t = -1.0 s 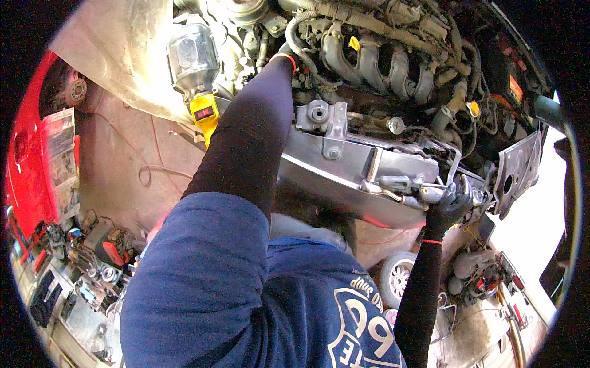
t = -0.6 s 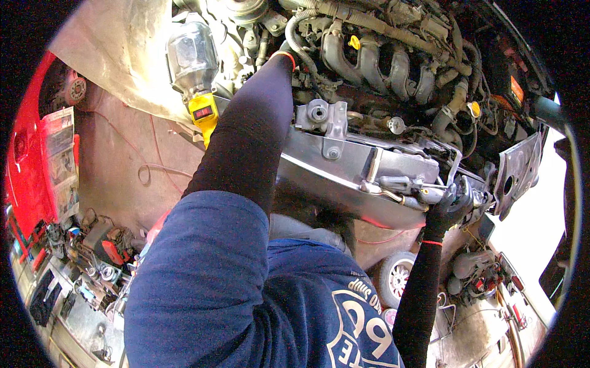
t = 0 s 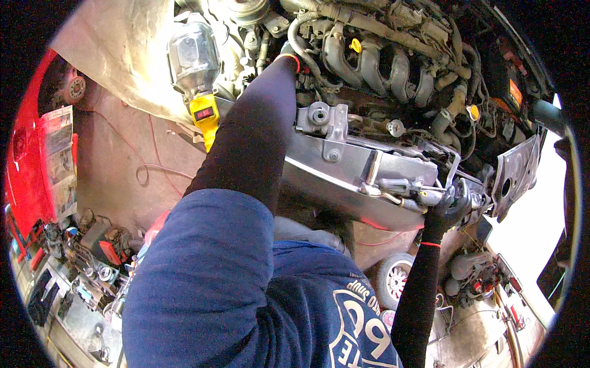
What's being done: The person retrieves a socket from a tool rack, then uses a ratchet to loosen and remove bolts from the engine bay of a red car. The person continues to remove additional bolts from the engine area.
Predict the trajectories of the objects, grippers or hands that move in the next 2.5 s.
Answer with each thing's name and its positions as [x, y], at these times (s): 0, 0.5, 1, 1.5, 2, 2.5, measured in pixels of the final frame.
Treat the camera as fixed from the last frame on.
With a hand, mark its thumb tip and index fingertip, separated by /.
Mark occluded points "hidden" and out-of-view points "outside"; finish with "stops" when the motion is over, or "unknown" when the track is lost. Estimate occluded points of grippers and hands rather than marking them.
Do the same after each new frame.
red-handled needle-nose pliers: hidden hidden hidden [277, 63] [370, 247] [361, 247]
left hand: [309, 79]/[305, 72] [307, 81]/[304, 74] [299, 83]/[295, 74] [290, 63]/[287, 57] [351, 254]/[347, 235] [225, 136]/[207, 130]
right hand: [451, 188]/[461, 182] [452, 188]/[461, 181] [451, 186]/[461, 180] [454, 183]/[463, 178] [333, 237]/[344, 217] [333, 259]/[347, 237]

